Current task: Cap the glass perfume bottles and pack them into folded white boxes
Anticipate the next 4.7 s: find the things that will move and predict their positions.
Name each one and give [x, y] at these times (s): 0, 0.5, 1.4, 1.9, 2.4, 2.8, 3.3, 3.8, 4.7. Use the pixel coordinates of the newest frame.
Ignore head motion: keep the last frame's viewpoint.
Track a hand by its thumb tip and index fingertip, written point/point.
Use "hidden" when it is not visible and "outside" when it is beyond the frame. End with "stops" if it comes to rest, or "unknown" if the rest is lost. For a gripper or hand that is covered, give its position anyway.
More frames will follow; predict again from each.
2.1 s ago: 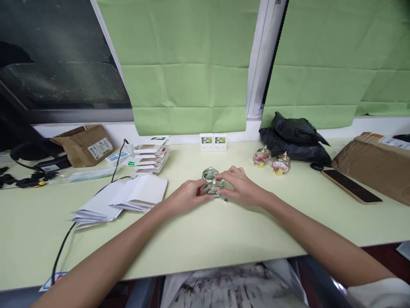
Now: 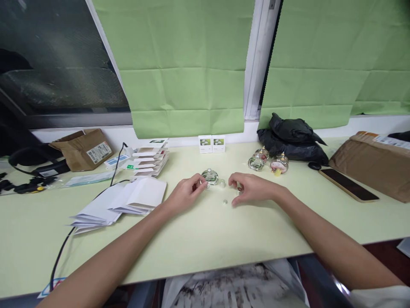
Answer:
round green glass perfume bottle: [210, 177] [210, 177] [210, 177] [210, 177] [210, 177] [210, 177] [210, 177] [210, 177] [241, 175]
clear and silver bottle cap: [240, 187] [245, 180] [253, 170] [254, 171] hidden hidden hidden [254, 170] hidden
left hand: [206, 183]/[205, 186] [203, 179]/[200, 183] [204, 181]/[202, 186] [204, 182]/[202, 186] [204, 183]/[203, 187] [205, 183]/[204, 188] [204, 181]/[201, 186] [203, 181]/[203, 174] [203, 179]/[203, 176]
right hand: [233, 204]/[232, 188] [227, 203]/[225, 204] [251, 173]/[251, 168] [257, 172]/[256, 172] [257, 172]/[254, 171] [254, 169]/[251, 169] [257, 169]/[251, 168] [220, 187]/[220, 172] [243, 175]/[244, 172]

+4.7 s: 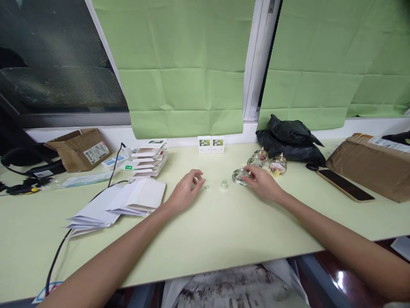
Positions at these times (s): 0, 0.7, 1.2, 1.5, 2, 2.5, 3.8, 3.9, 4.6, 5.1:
round green glass perfume bottle: [241, 176] [273, 171] stops
left hand: [203, 179]/[203, 177] [205, 182]/[205, 182] [205, 183]/[205, 182] [200, 180]/[200, 181] [192, 177]/[192, 178] [196, 178]/[195, 179] [198, 181]/[197, 182] [198, 181]/[197, 181] [198, 181]/[197, 182] [202, 163]/[197, 156]
right hand: [243, 176]/[243, 173] [275, 171]/[277, 166] [276, 168]/[281, 160] [227, 193]/[223, 175] [207, 189]/[208, 189] [265, 183]/[266, 186] [271, 180]/[269, 178] [272, 180]/[270, 178] [264, 182]/[262, 179] [233, 186]/[230, 183]

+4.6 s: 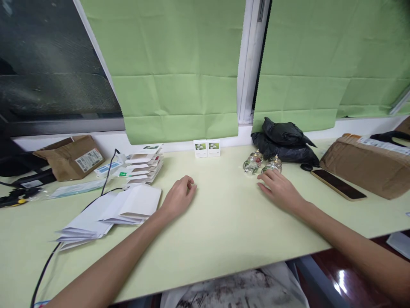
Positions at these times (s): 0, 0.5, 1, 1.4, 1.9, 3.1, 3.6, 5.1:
white perfume box with flower picture: [201, 149] [201, 149] [200, 149] [201, 156] [209, 190] [208, 200] [205, 199] [206, 194]
left hand: [195, 185]/[193, 187] [199, 167]/[194, 160] [202, 152]/[193, 142] [199, 156]/[195, 156] [204, 197]/[209, 188] [217, 219]/[214, 192] [214, 214]/[212, 189] [216, 212]/[208, 184]
right hand: [261, 184]/[258, 181] [230, 189]/[227, 186] [231, 188]/[228, 185] [231, 188]/[228, 184] [221, 189]/[216, 186] [220, 203]/[217, 194] [221, 198]/[213, 194] [222, 194]/[225, 193]

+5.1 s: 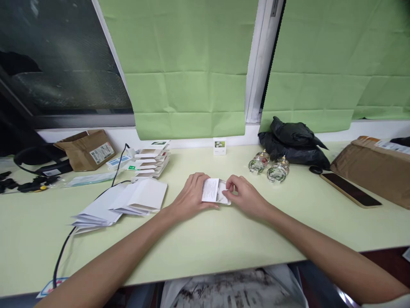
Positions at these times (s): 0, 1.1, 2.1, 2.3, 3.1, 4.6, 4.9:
white perfume box with flower picture: [210, 190] [206, 189] [201, 172] [202, 172] [206, 174] [209, 179] [219, 181]
white folded cardboard insert: [224, 193] [231, 188] [243, 182] stops
left hand: [219, 209]/[212, 181] [214, 201]/[207, 184] [201, 172]/[215, 174] [202, 173]/[216, 171] [206, 178]/[218, 172] [206, 176]/[209, 183] [215, 186]/[218, 181]
right hand: [226, 192]/[229, 191] [245, 189]/[246, 187] [219, 189]/[219, 192] [221, 188]/[223, 187] [220, 191]/[218, 187] [221, 196]/[218, 178] [224, 183]/[222, 180]

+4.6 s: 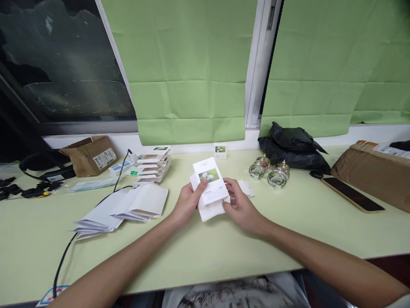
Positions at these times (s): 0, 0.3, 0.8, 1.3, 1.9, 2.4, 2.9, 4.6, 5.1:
white perfume box with flower picture: [211, 184] [220, 185] [218, 193] [220, 199] [219, 189] [218, 186] [212, 190] [153, 147] [155, 148]
left hand: [207, 181]/[210, 187] [217, 191]/[220, 186] [209, 188]/[215, 185] [208, 187]/[214, 192] [210, 191]/[214, 187] [212, 191]/[214, 188] [208, 191]/[198, 183] [155, 144]/[147, 149] [155, 143]/[147, 150]
right hand: [222, 201]/[219, 182] [225, 188]/[223, 185] [227, 189]/[223, 186] [228, 186]/[222, 186] [230, 188]/[227, 195] [227, 189]/[226, 191] [222, 197]/[220, 195] unknown

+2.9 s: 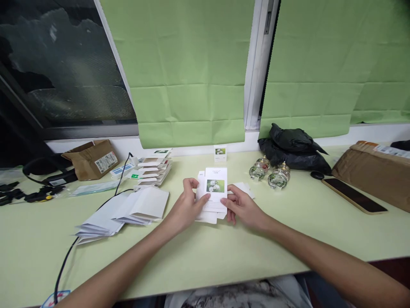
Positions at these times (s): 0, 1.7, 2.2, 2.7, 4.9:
white perfume box with flower picture: [213, 192] [154, 150] stops
left hand: [208, 193]/[199, 186] [156, 147]/[148, 152] [156, 147]/[148, 153] [156, 146]/[148, 153] [153, 146]/[150, 156]

